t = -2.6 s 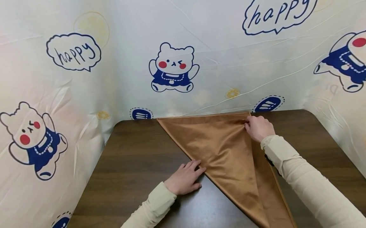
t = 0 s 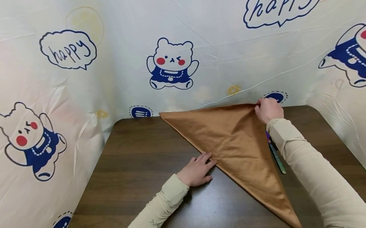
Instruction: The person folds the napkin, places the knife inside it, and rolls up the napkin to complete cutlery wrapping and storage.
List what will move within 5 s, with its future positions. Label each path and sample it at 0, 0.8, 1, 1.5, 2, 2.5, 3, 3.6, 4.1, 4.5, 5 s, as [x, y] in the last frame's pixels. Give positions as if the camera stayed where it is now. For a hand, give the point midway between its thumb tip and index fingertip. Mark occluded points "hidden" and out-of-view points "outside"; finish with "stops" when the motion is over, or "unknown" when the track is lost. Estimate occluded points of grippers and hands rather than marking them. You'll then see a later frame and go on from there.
brown satin napkin: [237, 144] [236, 145] [236, 145] [236, 146] [236, 146] [236, 146] [236, 146] [236, 147] [234, 149] [232, 151] [227, 155]
right hand: [252, 105] [246, 112] [242, 122] [240, 133] [241, 134] [242, 146] [242, 154] [240, 154] [240, 156] [239, 158] [238, 160]

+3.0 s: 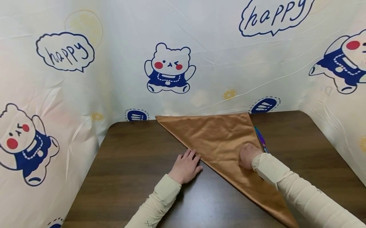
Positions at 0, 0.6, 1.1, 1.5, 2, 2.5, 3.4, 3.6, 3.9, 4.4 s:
brown satin napkin: [232, 150] [232, 150] [230, 152] [228, 154] [223, 158] [219, 163] [211, 173] stops
left hand: [196, 162] [195, 163] [195, 166] [194, 170] [193, 179] [191, 187] [190, 208] [191, 211] [176, 184] [159, 179]
right hand: [238, 157] [236, 157] [236, 159] [235, 161] [233, 163] [232, 166] [232, 173] [232, 174] [232, 174] [238, 182]

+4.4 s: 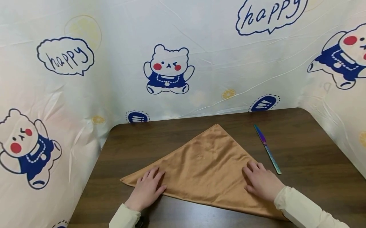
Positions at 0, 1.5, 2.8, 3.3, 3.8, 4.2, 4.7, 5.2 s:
left hand: [160, 179] [143, 185] [141, 192] [139, 196] [151, 193] stops
right hand: [239, 181] [248, 198] [251, 195] [249, 194] [244, 195] [245, 194] [245, 192] [247, 191]

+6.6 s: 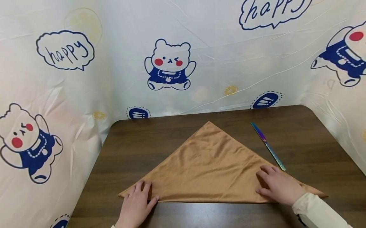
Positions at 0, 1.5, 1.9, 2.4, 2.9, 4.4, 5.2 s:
iridescent table knife: [268, 145] [268, 146] [269, 148] [269, 147] [269, 149] [270, 147] [260, 151]
right hand: [252, 183] [269, 157] [270, 158] [270, 158] [270, 158] [271, 159] [261, 163]

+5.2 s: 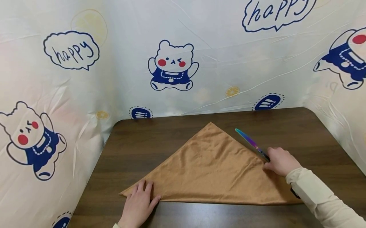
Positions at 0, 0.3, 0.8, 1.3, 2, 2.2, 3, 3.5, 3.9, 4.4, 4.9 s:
iridescent table knife: [262, 152] [258, 156] [253, 162] [245, 169] [238, 179] [236, 183] [229, 191] [228, 193] [228, 194] [225, 194] [225, 194]
right hand: [263, 164] [259, 165] [256, 170] [250, 176] [245, 184] [243, 186] [236, 193] [235, 194] stops

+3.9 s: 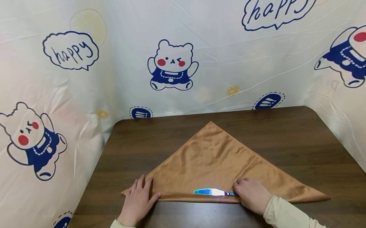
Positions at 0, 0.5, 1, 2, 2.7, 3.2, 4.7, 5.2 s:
left hand: [151, 186] [151, 186] [151, 186] [151, 186] [151, 186] [151, 186] [159, 190] [160, 190]
right hand: [236, 194] [233, 195] [233, 194] [231, 195] [229, 194] [234, 186] [256, 191] [257, 191]

